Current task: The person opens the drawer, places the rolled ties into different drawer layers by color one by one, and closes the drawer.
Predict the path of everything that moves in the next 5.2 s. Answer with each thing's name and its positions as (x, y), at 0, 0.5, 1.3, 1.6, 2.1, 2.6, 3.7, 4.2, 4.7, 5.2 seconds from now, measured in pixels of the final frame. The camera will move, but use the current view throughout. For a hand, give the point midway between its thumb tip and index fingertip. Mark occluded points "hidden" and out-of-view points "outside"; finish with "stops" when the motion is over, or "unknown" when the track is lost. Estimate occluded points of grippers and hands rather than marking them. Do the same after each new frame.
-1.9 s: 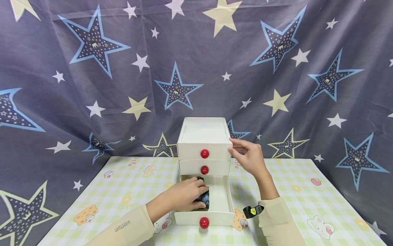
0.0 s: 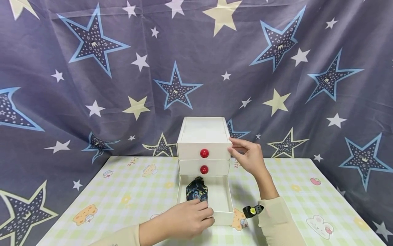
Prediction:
white plastic drawer with red knob: (206, 207) (206, 207) (206, 208) (206, 207) (206, 206) (206, 205) (206, 202) (206, 200) stops
left hand: (205, 221) (207, 227) (204, 226) (204, 226) (203, 224) (202, 219) (202, 215) (201, 212) (201, 209) (201, 208)

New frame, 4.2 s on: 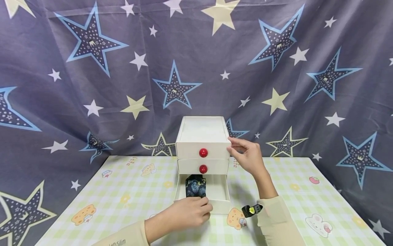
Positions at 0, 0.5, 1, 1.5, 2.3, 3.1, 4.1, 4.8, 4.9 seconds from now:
white plastic drawer with red knob: (205, 199) (205, 197) (205, 196) (205, 196) (205, 193) (205, 191) (205, 189) stops
left hand: (200, 211) (200, 208) (200, 207) (200, 206) (199, 202) (200, 198) (200, 195) stops

